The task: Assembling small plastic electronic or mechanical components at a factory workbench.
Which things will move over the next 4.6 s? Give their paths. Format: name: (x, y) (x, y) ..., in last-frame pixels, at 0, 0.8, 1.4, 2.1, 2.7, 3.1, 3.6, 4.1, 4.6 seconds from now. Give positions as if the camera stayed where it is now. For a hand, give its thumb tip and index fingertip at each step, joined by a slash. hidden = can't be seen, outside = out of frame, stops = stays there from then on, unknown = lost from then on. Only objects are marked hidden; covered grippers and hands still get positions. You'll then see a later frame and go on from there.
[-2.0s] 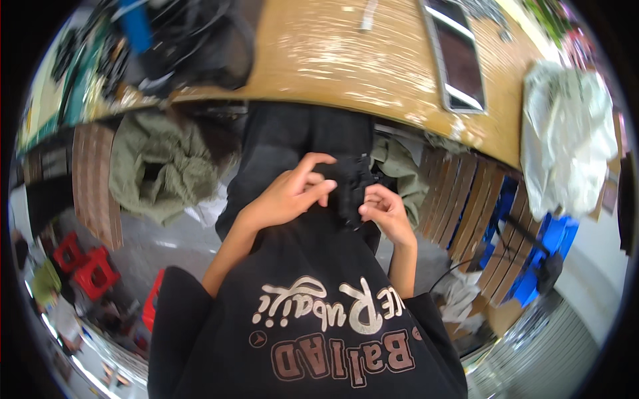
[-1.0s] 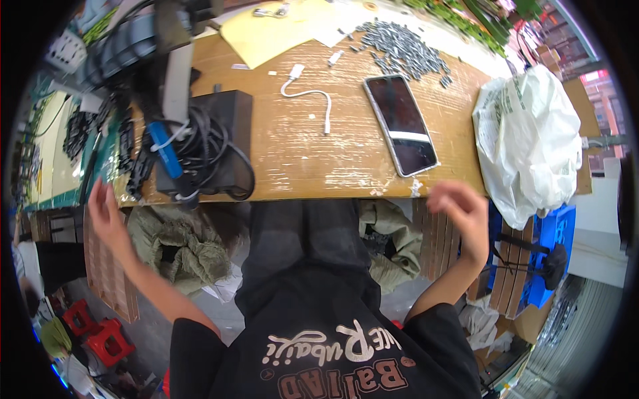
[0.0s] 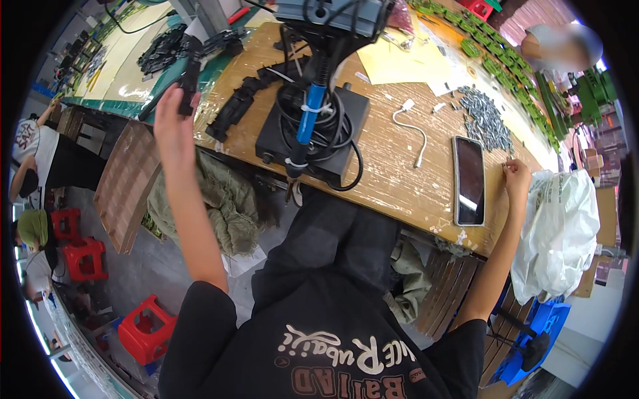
black plastic chassis: (190, 78) (424, 194) (422, 208) stops
small metal pin: hidden (467, 190) (458, 192) (440, 185) stops
left hand: (173, 93)/(177, 86) (430, 212)/(431, 198) (423, 222)/(418, 218) stops
right hand: (505, 169)/(507, 166) (464, 196)/(474, 189) (460, 196)/(465, 191) (440, 192)/(450, 164) (442, 192)/(449, 165) (444, 193)/(449, 170) (444, 189)/(446, 170) (442, 187)/(441, 168) (441, 188)/(438, 170)

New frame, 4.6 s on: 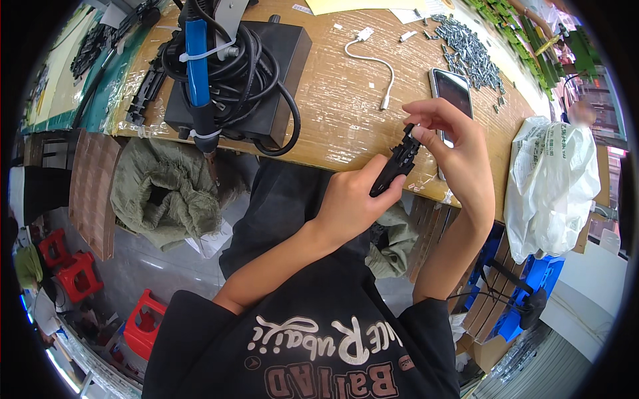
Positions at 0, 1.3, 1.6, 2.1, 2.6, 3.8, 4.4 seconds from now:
black plastic chassis: (397, 162) (251, 234) (248, 232) (250, 230) (246, 224) stops
left hand: (401, 180)/(389, 174) (246, 223)/(248, 199) (244, 221)/(244, 194) (245, 224)/(247, 193) (242, 215)/(237, 190) stops
right hand: (419, 134)/(412, 111) (264, 254)/(265, 223) (260, 252)/(263, 219) (260, 249)/(265, 214) (261, 241)/(260, 209) stops

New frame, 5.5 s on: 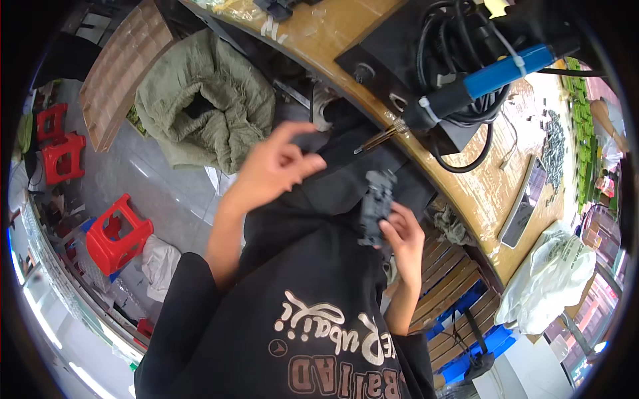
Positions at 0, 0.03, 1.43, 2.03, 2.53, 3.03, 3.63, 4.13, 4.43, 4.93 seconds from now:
black plastic chassis: hidden hidden outside (243, 98) (516, 225) (523, 179) (523, 181) (527, 183) (529, 186) (531, 216)
small metal pin: hidden hidden hidden hidden (544, 149) (557, 167) (551, 174) (552, 174) (550, 179) hidden
left hand: (322, 165)/(317, 138) (313, 152)/(307, 126) outside (173, 113)/(217, 87) (505, 241)/(515, 198) (516, 189)/(520, 168) (514, 191)/(524, 174) (518, 191)/(530, 178) (519, 189)/(531, 178) (534, 223)/(538, 201)
right hand: (385, 225)/(392, 207) (394, 229)/(400, 213) (437, 249)/(443, 238) (542, 151)/(547, 148) (541, 145)/(541, 142) (557, 173)/(560, 162) (553, 179)/(564, 165) (552, 180)/(569, 164) (551, 180)/(565, 165) (561, 199)/(556, 189)

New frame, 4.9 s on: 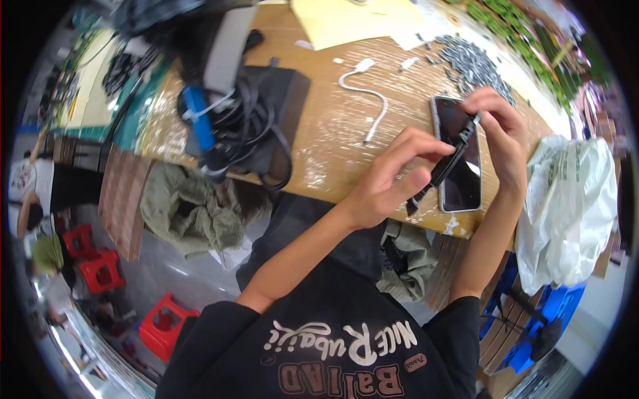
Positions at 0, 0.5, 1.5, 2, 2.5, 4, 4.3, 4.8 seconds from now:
black plastic chassis: (444, 165) (312, 274) (259, 246) (261, 239) (257, 240) (403, 234) (434, 239) (392, 255)
black plastic chassis: (250, 41) (250, 41) (250, 41) (250, 41) (250, 41) (250, 41) (211, 50) (155, 70)
left hand: (437, 172)/(442, 143) (318, 270)/(338, 254) (259, 224)/(249, 216) (260, 219)/(249, 210) (257, 220)/(246, 210) (172, 177)/(169, 165) (187, 88)/(183, 53) (141, 86)/(144, 77)
right hand: (479, 116)/(468, 111) (339, 254)/(335, 243) (281, 273)/(280, 250) (282, 263)/(280, 243) (279, 267)/(276, 245) (389, 245)/(396, 234) (426, 257)/(434, 252) (396, 266)/(397, 266)

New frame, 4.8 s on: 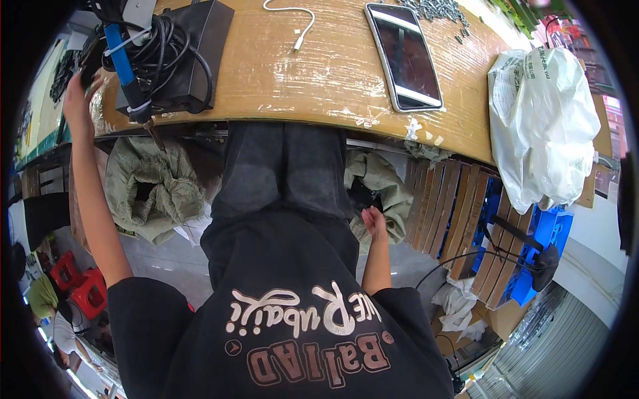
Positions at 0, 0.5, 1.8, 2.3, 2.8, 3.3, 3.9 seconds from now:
black plastic chassis: (92, 62) (32, 223) (336, 60) (344, 74) (343, 78) (345, 86) (292, 186)
small metal pin: hidden hidden (396, 19) (409, 61) (408, 69) (407, 77) (364, 164)
left hand: (80, 79)/(83, 71) (45, 223)/(58, 211) (330, 52)/(309, 39) (336, 73)/(309, 51) (336, 75)/(299, 59) (338, 85)/(301, 68) (275, 204)/(234, 167)
right hand: (370, 208)/(371, 208) (476, 181)/(486, 181) (400, 21)/(404, 17) (415, 67)/(422, 66) (412, 73)/(423, 75) (412, 79)/(426, 83) (362, 165)/(383, 163)

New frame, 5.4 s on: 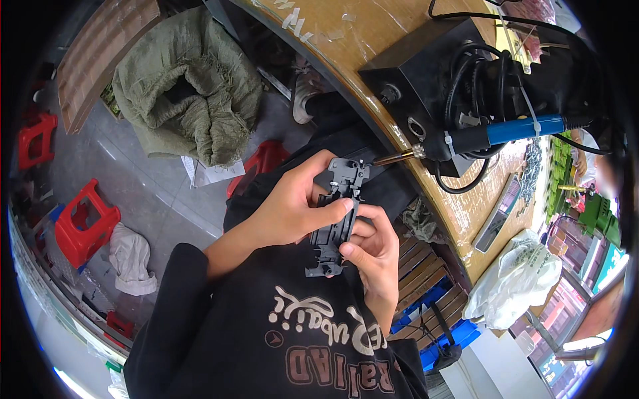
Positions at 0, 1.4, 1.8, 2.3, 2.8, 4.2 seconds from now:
black plastic chassis: (336, 217) (339, 210) (339, 213) (336, 215) (374, 225) (348, 224)
left hand: (348, 205)/(345, 177) (351, 197)/(347, 168) (350, 197)/(348, 169) (346, 204)/(345, 174) (368, 392)/(385, 381) outside
right hand: (340, 244)/(348, 209) (343, 238)/(351, 201) (349, 242)/(355, 203) (344, 245)/(349, 207) (382, 234)/(390, 215) (356, 242)/(352, 240)

